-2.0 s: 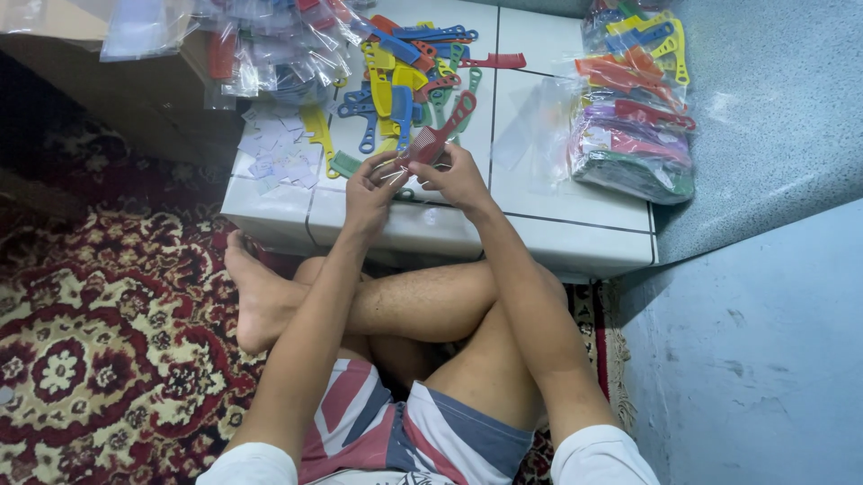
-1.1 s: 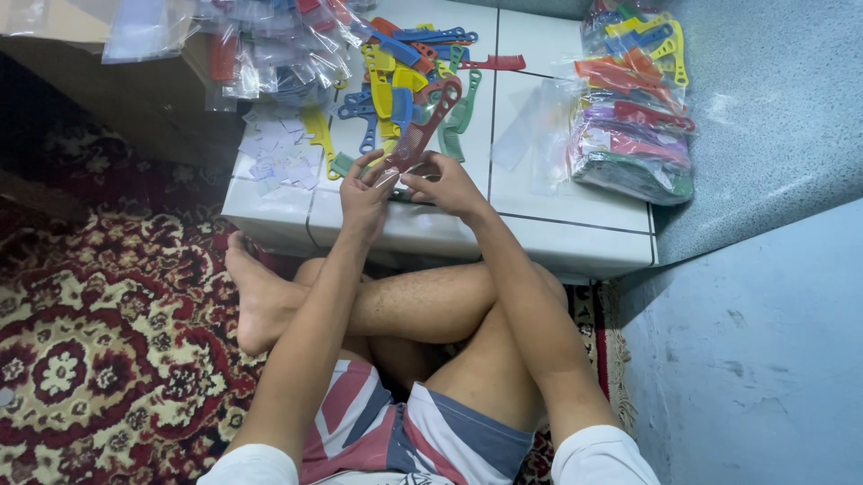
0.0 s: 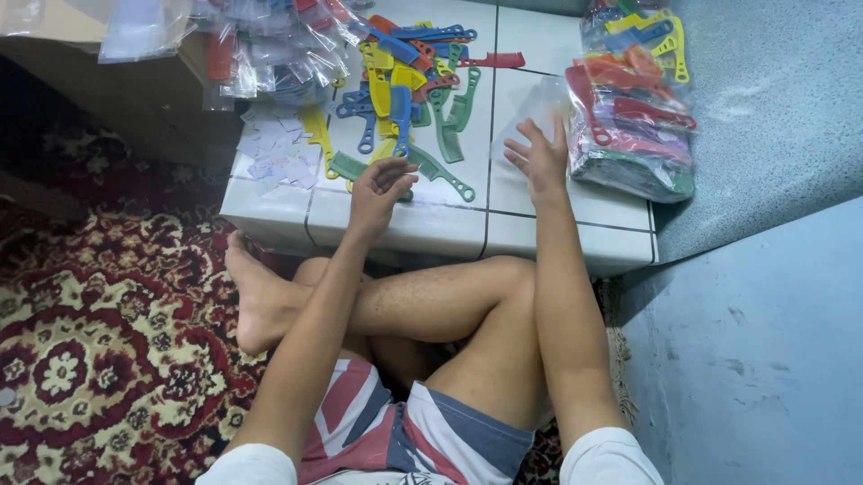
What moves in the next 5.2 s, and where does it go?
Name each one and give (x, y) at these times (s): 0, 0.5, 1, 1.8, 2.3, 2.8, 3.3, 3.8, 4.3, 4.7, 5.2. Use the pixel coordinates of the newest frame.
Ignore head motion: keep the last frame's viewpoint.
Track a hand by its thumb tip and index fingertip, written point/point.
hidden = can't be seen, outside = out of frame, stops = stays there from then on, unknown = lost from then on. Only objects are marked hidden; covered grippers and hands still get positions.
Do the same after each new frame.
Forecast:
green comb: (440, 172) (440, 172) (440, 172) (440, 172) (439, 152) (450, 145) (425, 151) (423, 177) (424, 187) (428, 188) (422, 192)
clear plastic sleeve: hidden hidden (547, 119) (415, 159) (381, 158) (378, 153) (378, 157) (365, 166) (363, 168) (363, 168) (379, 168)
left hand: (415, 179)/(406, 160) (412, 178)/(407, 161) (410, 178)/(407, 166) (404, 175)/(395, 158) (406, 176)/(387, 154) (400, 173)/(382, 158) (399, 174)/(384, 157) (387, 169)/(376, 161) (379, 163)/(372, 159) (384, 163)/(370, 161) (400, 175)/(381, 161)
right hand: (527, 118)/(559, 119) (534, 156)/(541, 133) (542, 130)/(540, 119) (428, 166)/(436, 144) (435, 161)/(443, 138) (440, 144)/(438, 138) (443, 153)/(419, 145) (430, 179)/(418, 136) (430, 190)/(411, 172) (430, 191)/(412, 173) (419, 189)/(408, 158)

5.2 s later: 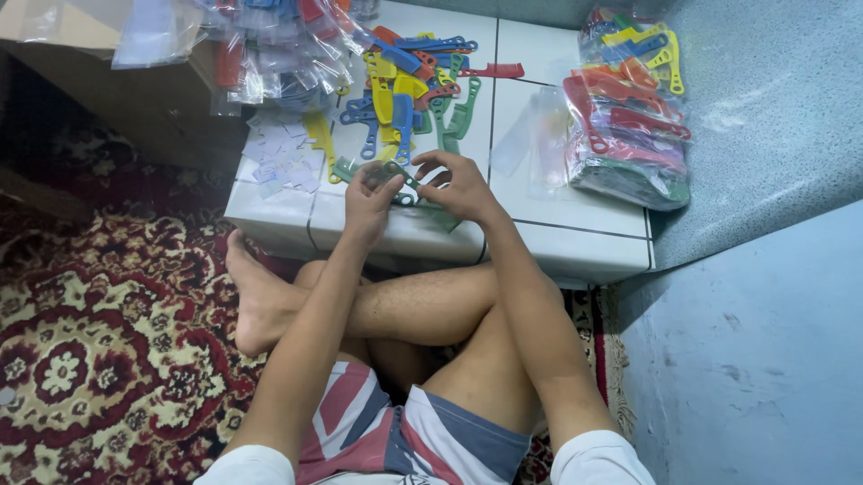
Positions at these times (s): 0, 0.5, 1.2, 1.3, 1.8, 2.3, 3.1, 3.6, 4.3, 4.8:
green comb: (423, 194) (421, 198) (418, 190) (420, 193) (426, 172) (426, 169) (432, 149) (422, 141) stops
clear plastic sleeve: (382, 171) (385, 173) (390, 170) (393, 164) (411, 130) (423, 127) (437, 121) (427, 123) (419, 128) (427, 124)
left hand: (402, 178)/(384, 164) (400, 175)/(388, 160) (408, 182)/(394, 167) (410, 181)/(397, 170) (426, 200)/(412, 173) (426, 199)/(414, 176) (418, 192)/(406, 164) stops
right hand: (420, 191)/(411, 162) (416, 189)/(410, 164) (412, 181)/(417, 153) (411, 179)/(414, 156) (428, 163)/(429, 143) (424, 169)/(427, 161) (428, 167)/(441, 144) (415, 178)/(423, 160) (416, 165)/(425, 157) (416, 163)/(424, 158)

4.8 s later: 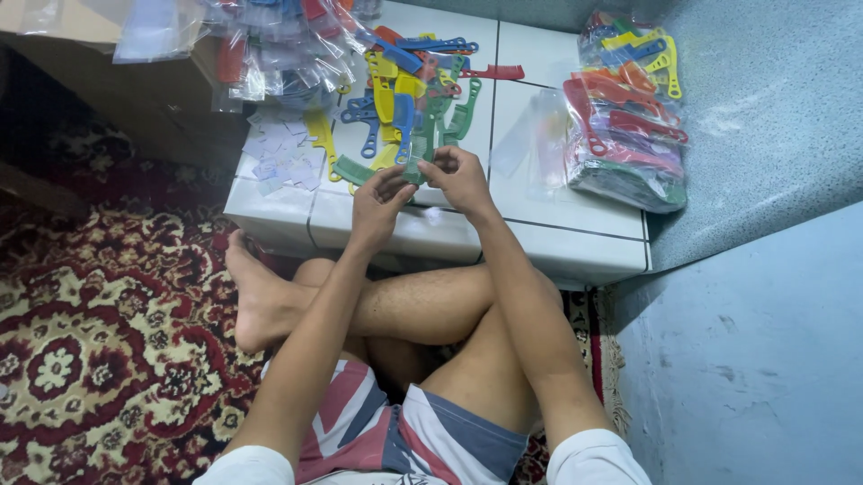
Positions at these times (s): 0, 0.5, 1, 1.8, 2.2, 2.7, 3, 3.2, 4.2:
green comb: (425, 140) (424, 139) (427, 140) (419, 137) (418, 137) (413, 143) (406, 146) (409, 146) (426, 133)
clear plastic sleeve: (429, 124) (430, 125) (431, 133) (421, 135) (419, 133) (414, 140) (406, 146) (409, 146) (426, 133)
left hand: (414, 188)/(404, 167) (407, 183)/(399, 160) (404, 183)/(392, 162) (395, 180)/(381, 159) (390, 177)/(374, 155) (400, 180)/(385, 152) (395, 179)/(381, 158) stops
right hand: (418, 163)/(425, 158) (410, 175)/(415, 172) (414, 168)/(421, 158) (403, 182)/(407, 168) (405, 177)/(404, 178) (401, 181)/(407, 185) (401, 178)/(403, 184) (403, 174)/(407, 175) (411, 166)/(415, 163)

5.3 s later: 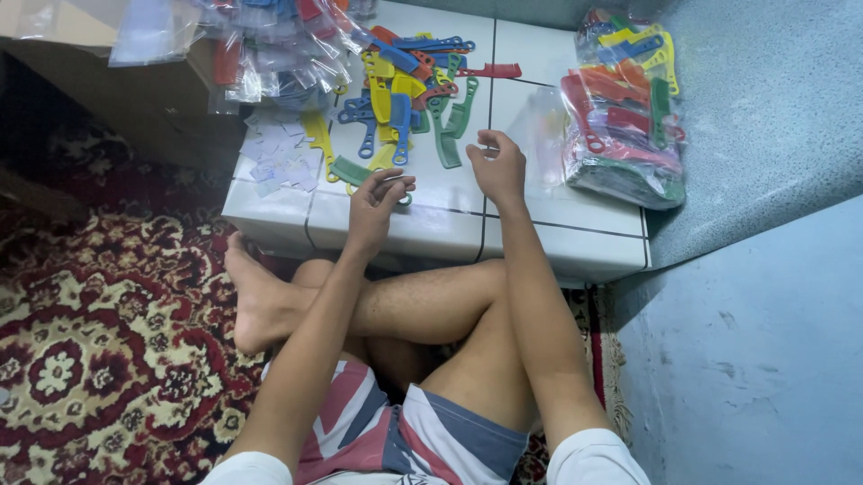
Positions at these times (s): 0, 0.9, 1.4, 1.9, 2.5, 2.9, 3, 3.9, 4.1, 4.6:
green comb: (442, 136) (442, 136) (442, 136) (442, 136) hidden hidden hidden hidden (454, 209) (511, 200)
clear plastic sleeve: hidden (544, 140) (517, 125) (398, 162) (379, 162) (370, 166) (384, 163) (386, 158) stops
blue comb: hidden hidden hidden hidden hidden hidden hidden (432, 120) (430, 132) (436, 146)
right hand: (470, 148)/(480, 134) (536, 160)/(530, 157) (509, 135)/(506, 128) (396, 165)/(394, 154) (432, 148)/(422, 123) (430, 139)/(416, 95) (432, 135)/(421, 102) (429, 141)/(428, 134) (420, 152)/(427, 137) (447, 160)/(432, 131)

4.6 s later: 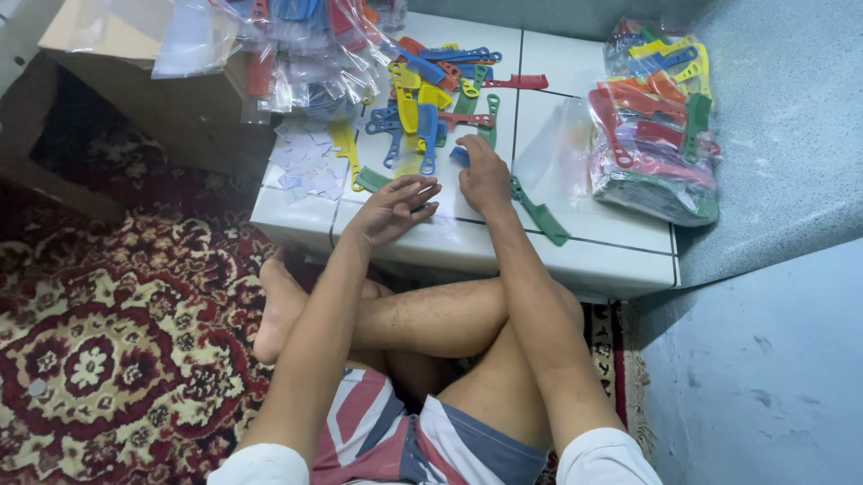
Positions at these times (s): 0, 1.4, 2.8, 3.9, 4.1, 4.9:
green comb: (535, 212) (479, 207) (450, 178) (429, 179) (428, 178) (430, 159)
clear plastic sleeve: (409, 164) (404, 160) (411, 164) (405, 166) (405, 163) (418, 114)
left hand: (419, 186)/(422, 179) (413, 179)/(416, 164) (422, 182)/(419, 177) (435, 184)/(427, 181) (440, 189)/(433, 186) (436, 194)/(423, 171)
right hand: (471, 170)/(457, 142) (488, 173)/(483, 162) (430, 177)/(431, 164) (435, 190)/(433, 167) (430, 182)/(429, 169) (435, 177)/(439, 173)

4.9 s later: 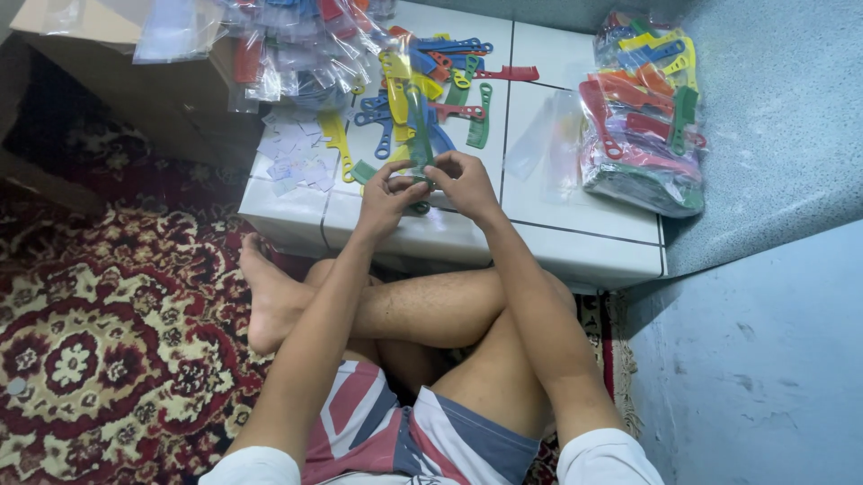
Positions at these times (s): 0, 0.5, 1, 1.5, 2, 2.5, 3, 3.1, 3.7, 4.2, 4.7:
green comb: (421, 151) (437, 143) (449, 140) (446, 141) (445, 141) (447, 139) (448, 141) (448, 141) (440, 133) (433, 130) (461, 97)
clear plastic sleeve: (409, 105) (443, 120) (455, 132) (451, 133) (449, 135) (450, 137) (448, 141) (448, 141) (440, 133) (432, 130) (459, 103)
left hand: (427, 186)/(414, 163) (435, 193)/(425, 173) (418, 177)/(413, 160) (416, 175)/(412, 158) (418, 178)/(410, 159) (420, 179)/(411, 163) (416, 176)/(408, 156) (414, 176)/(406, 157) (412, 175)/(400, 162) (414, 174)/(400, 160) (419, 184)/(413, 162)
right hand: (426, 169)/(430, 165) (437, 156)/(444, 147) (429, 166)/(437, 159) (428, 164)/(441, 152) (424, 170)/(435, 161) (429, 153)/(438, 149) (429, 157)/(435, 160) (427, 158)/(432, 162) (418, 168)/(424, 162) (420, 165)/(431, 144) (463, 145)/(450, 134)

